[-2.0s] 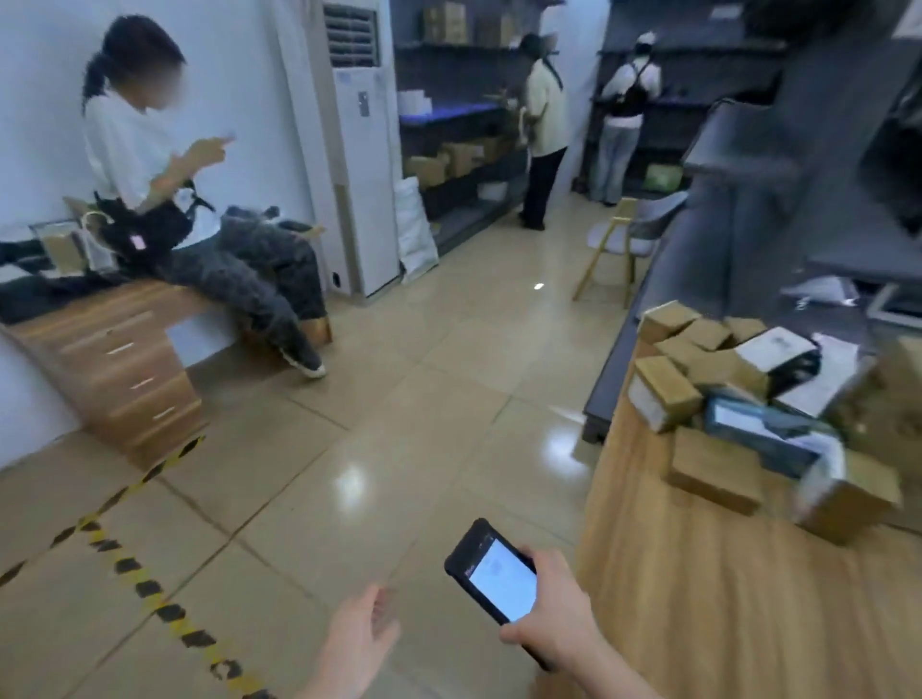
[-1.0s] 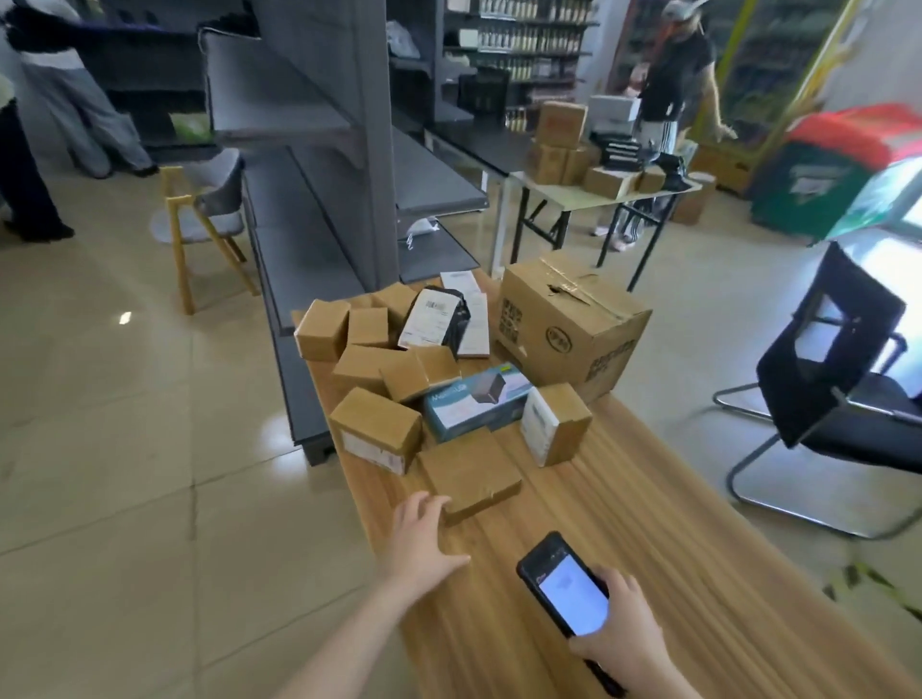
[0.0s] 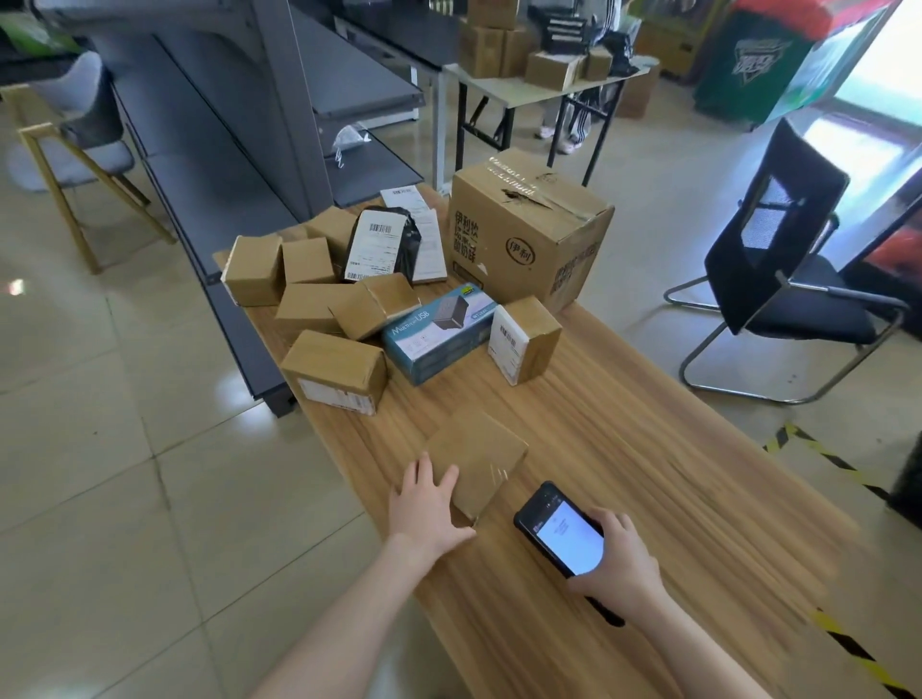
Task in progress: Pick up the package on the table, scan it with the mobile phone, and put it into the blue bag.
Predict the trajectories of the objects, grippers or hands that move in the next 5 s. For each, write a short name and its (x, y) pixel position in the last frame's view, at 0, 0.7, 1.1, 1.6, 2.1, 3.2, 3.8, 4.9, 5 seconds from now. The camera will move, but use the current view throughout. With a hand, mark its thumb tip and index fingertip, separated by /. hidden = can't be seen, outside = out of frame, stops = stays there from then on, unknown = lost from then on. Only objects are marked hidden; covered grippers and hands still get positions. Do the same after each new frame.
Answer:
black mobile phone: (568, 540) (651, 627) (691, 656) (655, 601) (612, 566) (640, 545) (641, 542) outside outside
flat cardboard package: (473, 461) (529, 565) (552, 588) (495, 524) (495, 515) (510, 516) (509, 514) outside outside
left hand: (478, 528)/(452, 459) (538, 645)/(496, 554) (533, 627)/(544, 562) (483, 546)/(460, 494) (482, 542)/(447, 489) (485, 566)/(508, 471) (483, 559)/(499, 457) outside outside
right hand: (563, 580)/(588, 504) (654, 681)/(659, 582) outside/(687, 605) (662, 654)/(658, 558) (619, 611)/(618, 522) (652, 584)/(644, 504) (658, 578)/(644, 498) outside outside

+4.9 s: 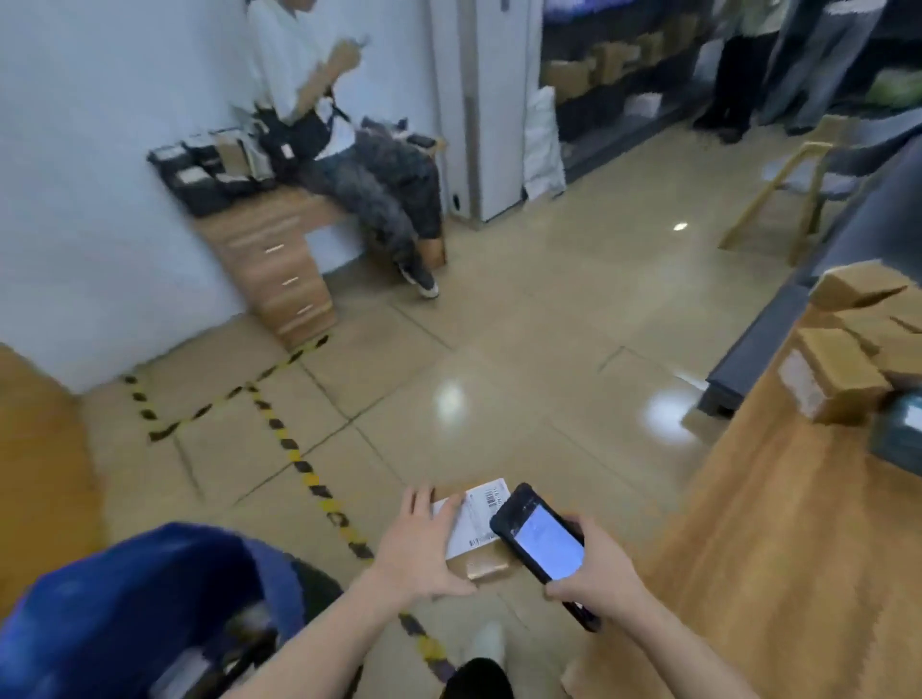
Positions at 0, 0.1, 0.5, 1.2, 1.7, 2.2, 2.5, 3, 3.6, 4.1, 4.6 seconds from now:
black mobile phone: (547, 545) (481, 557) (232, 678) (140, 695) (239, 687) (232, 675) (202, 649) (280, 561) (681, 503) (855, 486) (845, 464)
flat cardboard package: (473, 527) (411, 553) (183, 698) outside outside (195, 691) (162, 675) hidden hidden hidden hidden
left hand: (479, 586)/(457, 486) (420, 613)/(387, 513) outside/(158, 669) outside outside outside/(186, 693) (161, 697)/(152, 677) (193, 595)/(193, 563) (556, 480)/(571, 451) (747, 406)/(771, 383) (805, 379)/(865, 352)
right hand: (546, 590)/(554, 518) (484, 607)/(486, 529) outside/(234, 646) outside/(162, 672) outside/(256, 668) outside/(247, 656) (190, 684)/(222, 630) (265, 602)/(294, 540) (662, 539)/(706, 485) (817, 492)/(898, 499) (816, 465)/(894, 475)

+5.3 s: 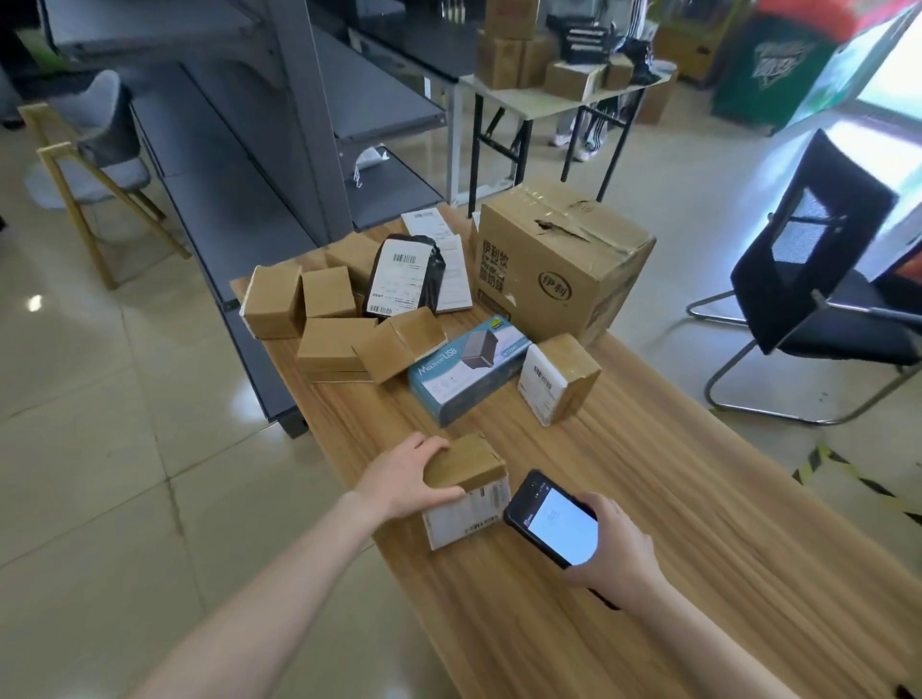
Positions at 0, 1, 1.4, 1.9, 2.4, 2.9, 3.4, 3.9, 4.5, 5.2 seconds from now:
black mobile phone: (560, 527) (623, 563) (618, 567) (637, 586) outside outside hidden hidden outside outside
oblong cardboard package: (464, 490) (488, 500) (489, 507) (491, 526) outside outside hidden hidden outside hidden
left hand: (466, 488)/(450, 444) (453, 540)/(478, 460) (447, 527)/(491, 464) (446, 549)/(491, 482) outside/(438, 694) unknown
right hand: (558, 564)/(576, 487) (628, 599)/(640, 513) (636, 597)/(632, 518) (658, 621)/(652, 536) outside/(644, 648) outside unknown

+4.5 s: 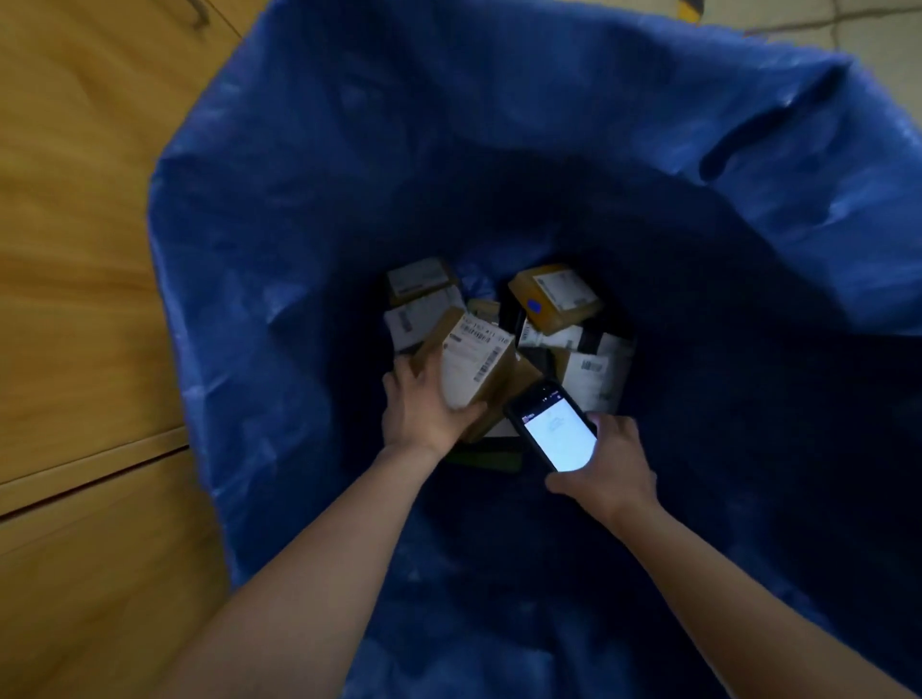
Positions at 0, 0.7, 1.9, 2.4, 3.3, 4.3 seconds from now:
black mobile phone: (559, 434) (626, 482) hidden hidden hidden hidden
oblong cardboard package: (468, 362) (469, 323) stops
right hand: (544, 482)/(586, 417) (600, 554)/(657, 456) unknown

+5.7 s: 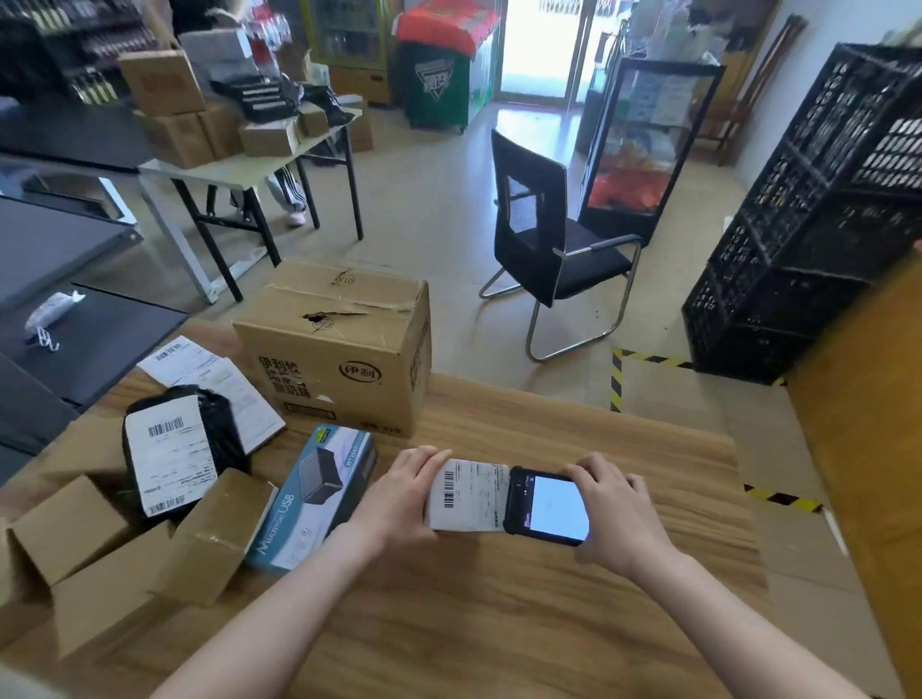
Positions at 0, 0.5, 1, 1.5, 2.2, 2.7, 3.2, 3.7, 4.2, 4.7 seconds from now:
black mobile phone: (555, 509) (796, 626) outside hidden hidden hidden outside outside hidden hidden
small cardboard package with white label: (467, 496) (658, 551) outside hidden hidden outside outside outside outside hidden
left hand: (442, 527)/(448, 446) (630, 595)/(634, 499) outside unknown
right hand: (577, 546)/(560, 463) (798, 685)/(818, 592) outside unknown

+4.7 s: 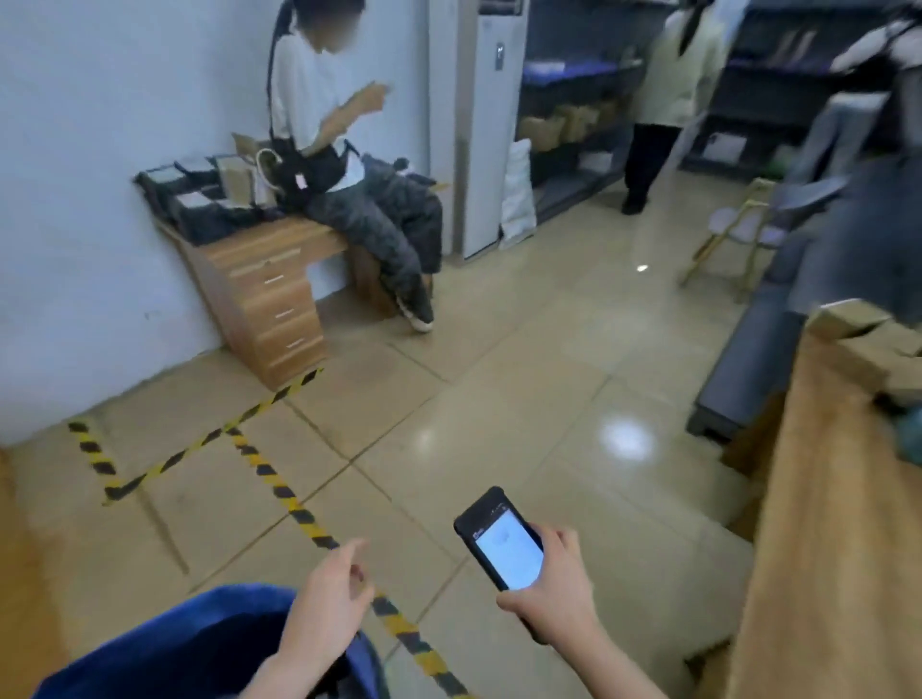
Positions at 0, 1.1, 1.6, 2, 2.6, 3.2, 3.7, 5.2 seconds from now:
black mobile phone: (507, 551) outside outside outside outside outside outside outside
blue and white product box: (908, 428) (908, 428) outside outside outside outside outside outside
left hand: (372, 583)/(372, 539) (910, 459)/(910, 433) outside outside outside outside outside (919, 519)/outside
right hand: (501, 599)/(521, 531) outside outside outside outside outside outside outside

